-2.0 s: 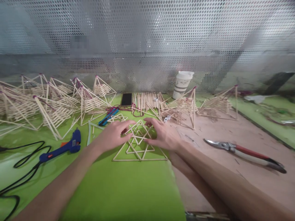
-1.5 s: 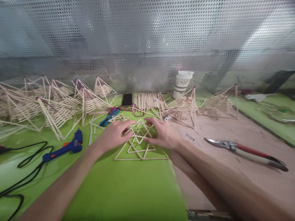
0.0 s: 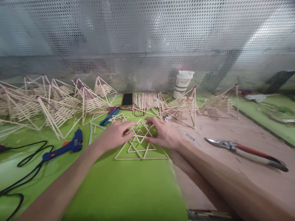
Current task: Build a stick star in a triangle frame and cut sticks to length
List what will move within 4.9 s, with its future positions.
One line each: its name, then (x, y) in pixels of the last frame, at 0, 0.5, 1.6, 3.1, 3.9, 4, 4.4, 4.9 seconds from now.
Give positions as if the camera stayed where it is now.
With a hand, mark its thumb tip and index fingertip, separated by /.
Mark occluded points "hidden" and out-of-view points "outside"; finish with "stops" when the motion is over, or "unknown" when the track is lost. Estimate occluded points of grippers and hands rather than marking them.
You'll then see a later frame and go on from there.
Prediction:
six-pointed stick star: (141, 131) (141, 131) (141, 141) stops
left hand: (134, 132)/(137, 128) (135, 133)/(137, 129) (140, 154)/(140, 129) stops
right hand: (145, 138)/(145, 122) (144, 138)/(144, 122) (147, 153)/(141, 130) (146, 155)/(139, 130) stops

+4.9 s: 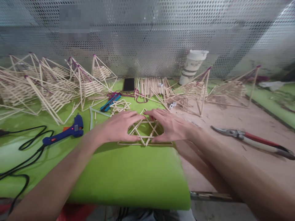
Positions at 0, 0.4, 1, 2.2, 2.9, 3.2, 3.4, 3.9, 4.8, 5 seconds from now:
six-pointed stick star: (145, 128) (144, 128) (145, 128) (145, 128) (144, 129) (144, 129) (142, 125) (124, 101) (121, 104) (121, 104)
six-pointed stick star: (145, 131) (145, 131) (145, 131) (145, 131) (145, 131) (145, 131) (145, 131) (146, 131) (144, 116) (139, 114)
flat stick triangle frame: (145, 133) (145, 133) (145, 133) (145, 133) (145, 133) (145, 133) (145, 133) (145, 133) (145, 131) (141, 127)
long wooden stick: hidden hidden hidden hidden hidden hidden hidden hidden (159, 91) (158, 73)
left hand: (143, 140)/(144, 118) (142, 139)/(144, 118) (142, 139)/(143, 118) (142, 139)/(144, 119) (142, 139)/(144, 119) (142, 139)/(143, 119) (139, 134)/(140, 114) (126, 108)/(120, 94) (142, 129)/(147, 122) (141, 121)/(145, 115)
right hand: (150, 142)/(143, 115) (150, 142)/(143, 116) (150, 142)/(143, 115) (150, 142)/(144, 115) (163, 107)/(155, 102) (167, 100)/(159, 101) (163, 106)/(159, 106) (150, 124)/(151, 125) (153, 93)/(155, 91) (157, 84)/(157, 87)

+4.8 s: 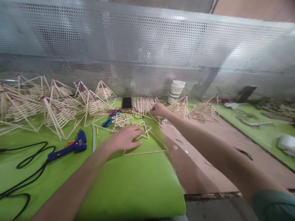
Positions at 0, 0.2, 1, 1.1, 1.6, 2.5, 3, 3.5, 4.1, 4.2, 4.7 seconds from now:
six-pointed stick star: (142, 130) (138, 128) (137, 125) stops
long wooden stick: (153, 109) (152, 97) (149, 108) (149, 107) (148, 104) (148, 102) (157, 111) (159, 116) (159, 117) (159, 117) (162, 118)
clear plastic triangle ruler: (183, 136) (183, 136) (183, 136) (183, 136) (182, 135) (182, 130) (148, 129) (151, 121) (149, 123) (149, 122) (156, 121)
left hand: (141, 142)/(145, 135) (140, 135)/(142, 129) (136, 121)/(132, 132) (134, 120)/(133, 130) (136, 120)/(137, 123) (135, 120)/(137, 121) (143, 127)/(144, 134) (145, 130)/(151, 134) (143, 131)/(149, 135) (144, 131)/(150, 134) (147, 130)/(146, 142)
right hand: (148, 111)/(150, 109) (151, 104)/(151, 106) (180, 129)/(180, 130) (179, 133)/(180, 133) (179, 136)/(179, 134) (176, 131)/(180, 133) (150, 122)/(151, 126) (152, 127)/(154, 130) stops

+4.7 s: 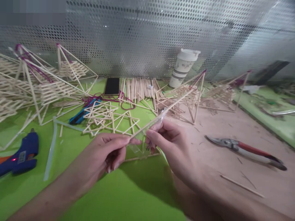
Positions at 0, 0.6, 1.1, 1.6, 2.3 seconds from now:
clear plastic triangle ruler: (148, 133) (147, 139) (148, 139) (147, 139) (147, 141)
left hand: (133, 137)/(130, 161) (128, 137)/(132, 143) (129, 139)/(131, 146) (128, 139)/(129, 150) (128, 140)/(129, 154)
right hand: (145, 131)/(148, 138) (159, 119)/(157, 130) (165, 117)/(161, 127) (163, 118)/(162, 128) (163, 119)/(163, 130)

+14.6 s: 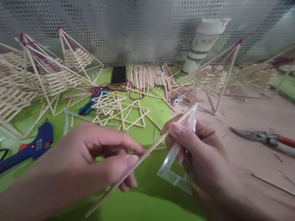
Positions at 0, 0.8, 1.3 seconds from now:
long wooden stick: (145, 156) (144, 158) (150, 149)
clear plastic triangle ruler: (181, 158) (171, 162) (173, 157)
right hand: (167, 122)/(168, 142) (160, 129)/(167, 152) (161, 130)/(170, 155)

